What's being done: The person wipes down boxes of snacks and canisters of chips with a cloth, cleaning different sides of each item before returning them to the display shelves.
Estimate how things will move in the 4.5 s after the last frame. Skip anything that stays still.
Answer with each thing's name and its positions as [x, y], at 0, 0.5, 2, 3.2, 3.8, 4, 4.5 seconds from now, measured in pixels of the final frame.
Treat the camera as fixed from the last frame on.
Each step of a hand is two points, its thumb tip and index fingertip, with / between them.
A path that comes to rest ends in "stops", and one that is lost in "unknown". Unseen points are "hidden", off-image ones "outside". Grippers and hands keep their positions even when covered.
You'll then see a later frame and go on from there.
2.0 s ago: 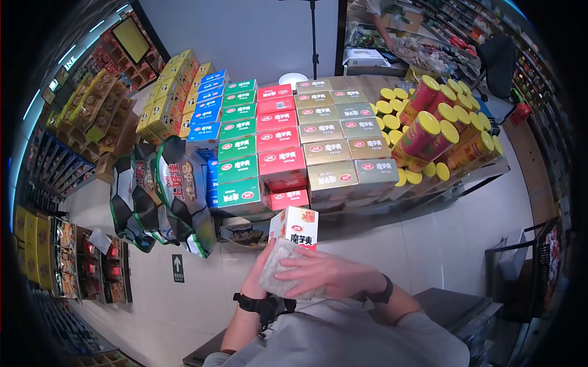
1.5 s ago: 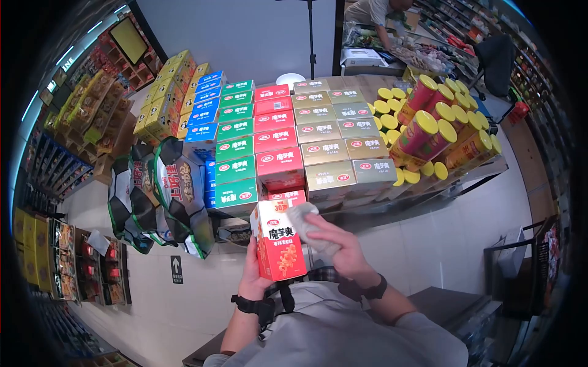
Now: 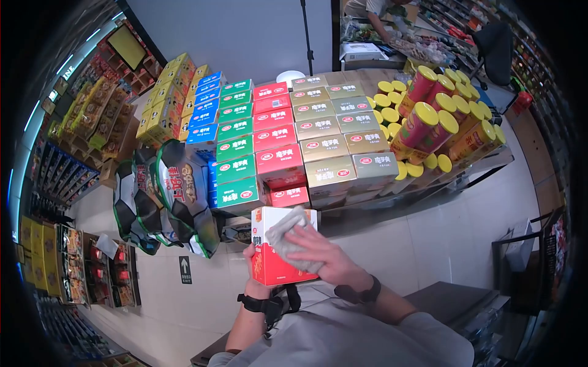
red and white snack box: [283, 246] [280, 245] [282, 247] [301, 235] [285, 236] [277, 224] [273, 220]
gray cleaning cloth: [292, 239] [313, 221] [303, 225] [294, 243] [323, 210] [342, 211] [309, 222]
left hand: [247, 245]/[274, 232] [239, 243]/[266, 230] [257, 245]/[272, 236] [294, 262]/[275, 230] [281, 255]/[269, 229] [253, 235]/[275, 223] [254, 231]/[281, 218]
right hand: [311, 259]/[286, 255] [327, 243]/[301, 224] [318, 251]/[292, 243] [327, 263]/[295, 254] [346, 230]/[321, 211] [347, 234]/[339, 215] [312, 251]/[296, 241]

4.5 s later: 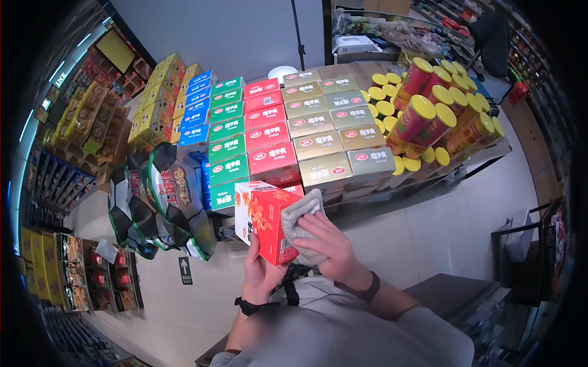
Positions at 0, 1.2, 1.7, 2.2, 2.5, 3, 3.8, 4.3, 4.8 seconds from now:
red and white snack box: [267, 222] [288, 223] [290, 220] [278, 195] [276, 185] stops
gold and white snack box: [326, 171] [326, 171] [326, 171] [326, 171] [326, 171] [326, 171] [326, 177] [329, 183] [335, 199]
gray cleaning cloth: [304, 225] [316, 242] [312, 242] [297, 224] [293, 223] [300, 220] [353, 201] [347, 210] [348, 236]
left hand: [249, 234]/[276, 220] [281, 232]/[259, 211] [281, 229]/[262, 206] [267, 215]/[251, 209] [274, 223]/[268, 210] [279, 222]/[269, 205] [322, 203]/[314, 181] [328, 218]/[305, 194] [329, 231]/[310, 208]
right hand: [308, 253]/[291, 244] [328, 247]/[306, 241] [324, 244]/[305, 236] [305, 228]/[294, 218] [301, 224]/[291, 210] [308, 224]/[300, 210] [364, 206]/[349, 195] [359, 215]/[342, 205] [362, 232]/[353, 221]

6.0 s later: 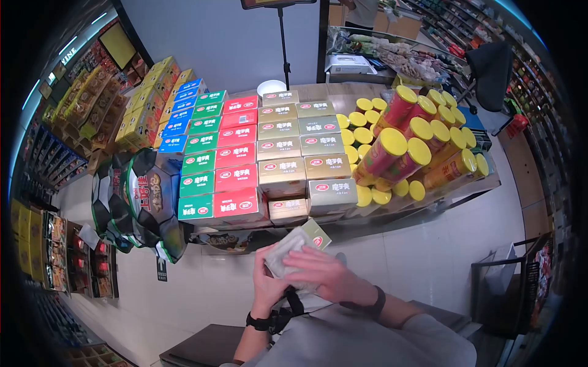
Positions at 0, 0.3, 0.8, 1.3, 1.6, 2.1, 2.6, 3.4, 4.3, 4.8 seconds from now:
gold and white snack box: [300, 248] [287, 252] [277, 262] [270, 268] [269, 271] [267, 273] [264, 259] [270, 268] [279, 269] [278, 262]
gray cleaning cloth: [288, 257] [272, 268] [299, 251] [291, 257] [285, 258] [275, 262] [255, 298] [291, 277] [280, 265] [265, 284]
left hand: [300, 272]/[277, 247] [288, 277]/[263, 251] [249, 264]/[265, 250] [229, 260]/[266, 245] [227, 264]/[262, 248] [226, 262]/[263, 250] [217, 257]/[250, 240] [251, 263]/[271, 254] [257, 266]/[268, 254] [256, 266]/[275, 261]
right hand: [317, 283]/[288, 283] [301, 287]/[271, 284] [318, 275]/[296, 257] [294, 285]/[272, 266] [294, 286]/[264, 272] [283, 292]/[254, 279] [285, 316]/[253, 317] [308, 297]/[278, 279] [289, 297]/[256, 288] [286, 305]/[256, 302]

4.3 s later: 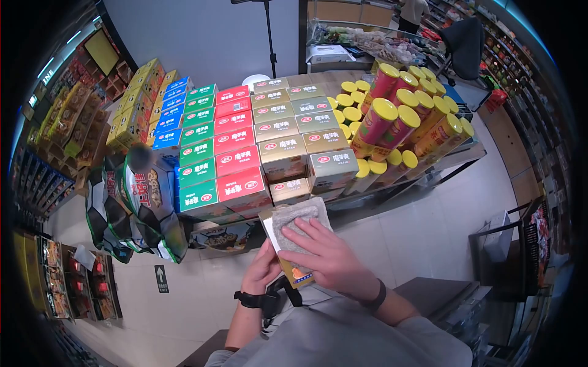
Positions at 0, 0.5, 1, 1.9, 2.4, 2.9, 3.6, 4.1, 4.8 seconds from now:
gold and white snack box: [291, 246] [289, 240] [278, 229] [269, 251] [267, 237] [267, 236] [278, 243] [272, 235] [278, 225]
gray cleaning cloth: [301, 228] [288, 252] [294, 255] [314, 238] [294, 239] [270, 263] [286, 234] [272, 261] [318, 229]
left hand: [270, 245]/[279, 232] [269, 245]/[287, 238] [258, 232]/[276, 225] [227, 276]/[259, 230] [238, 251]/[260, 226] [237, 247]/[263, 227] [266, 256]/[277, 237] [250, 246]/[269, 234] [246, 233]/[254, 215]
right hand: [314, 262]/[281, 255] [312, 272]/[282, 272] [329, 278]/[292, 287] [328, 254]/[305, 244] [312, 266]/[279, 256] [303, 288]/[265, 295] [306, 261]/[269, 248] [307, 283]/[269, 292] [331, 254]/[311, 242]

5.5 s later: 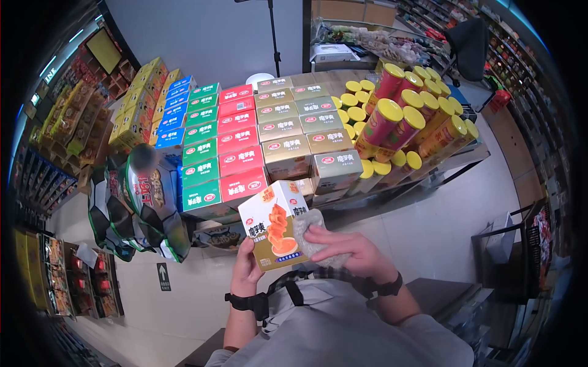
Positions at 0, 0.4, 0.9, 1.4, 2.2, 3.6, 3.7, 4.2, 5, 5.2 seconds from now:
gold and white snack box: [276, 225] [278, 222] [279, 203] [276, 207] [304, 212] [290, 173] stops
gray cleaning cloth: [316, 237] [321, 232] [291, 243] [304, 234] [327, 245] [307, 219] [308, 219] [352, 202] [359, 190] [360, 191]
left hand: [254, 242]/[268, 226] [256, 241]/[268, 226] [247, 227]/[270, 216] [246, 229]/[268, 217] [286, 238]/[272, 207] [295, 212]/[288, 200] [295, 210]/[286, 197] [322, 202]/[314, 187] [337, 196]/[323, 177] [339, 197]/[320, 181]
right hand: [347, 259]/[313, 257] [353, 251]/[320, 242] [312, 271]/[286, 264] [311, 268]/[295, 264] [339, 241]/[323, 235] [313, 216]/[304, 205] [313, 216]/[303, 206] [360, 207]/[349, 197] [368, 196]/[355, 188] [370, 196]/[356, 189]

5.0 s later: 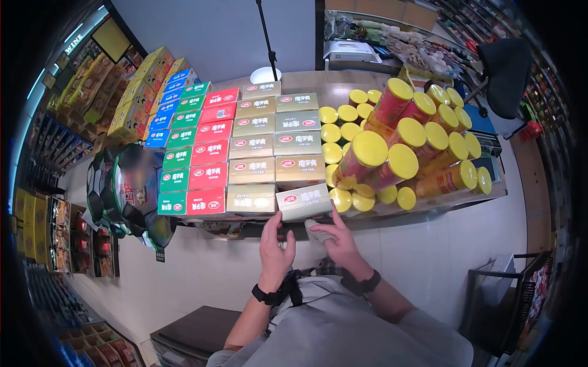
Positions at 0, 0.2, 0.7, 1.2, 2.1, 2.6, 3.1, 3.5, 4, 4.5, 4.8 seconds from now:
gold and white snack box: [304, 203] [304, 203] [316, 215] [283, 249] [258, 246] [258, 234] [261, 243] [269, 246] [265, 239] [265, 242] [282, 242]
gray cleaning cloth: [318, 231] [319, 232] [338, 251] [316, 271] [291, 239] [263, 260] [272, 238] [289, 224] [260, 261] [292, 237] [302, 237]
left hand: [291, 234]/[278, 212] [293, 235]/[276, 215] [296, 248]/[287, 223] [276, 268]/[270, 221] [220, 263]/[246, 227] [222, 255]/[248, 225] [237, 265]/[259, 238] [246, 269]/[263, 242] [237, 257]/[259, 228] [240, 248]/[261, 232] [253, 243]/[268, 228]
right hand: [328, 239]/[313, 229] [330, 239]/[314, 230] [353, 244]/[341, 238] [326, 257]/[312, 257] [305, 265]/[278, 253] [287, 290]/[256, 292] [293, 273]/[258, 272] [302, 259]/[268, 249] [293, 277]/[260, 281] [313, 260]/[285, 248] [315, 257]/[295, 244]

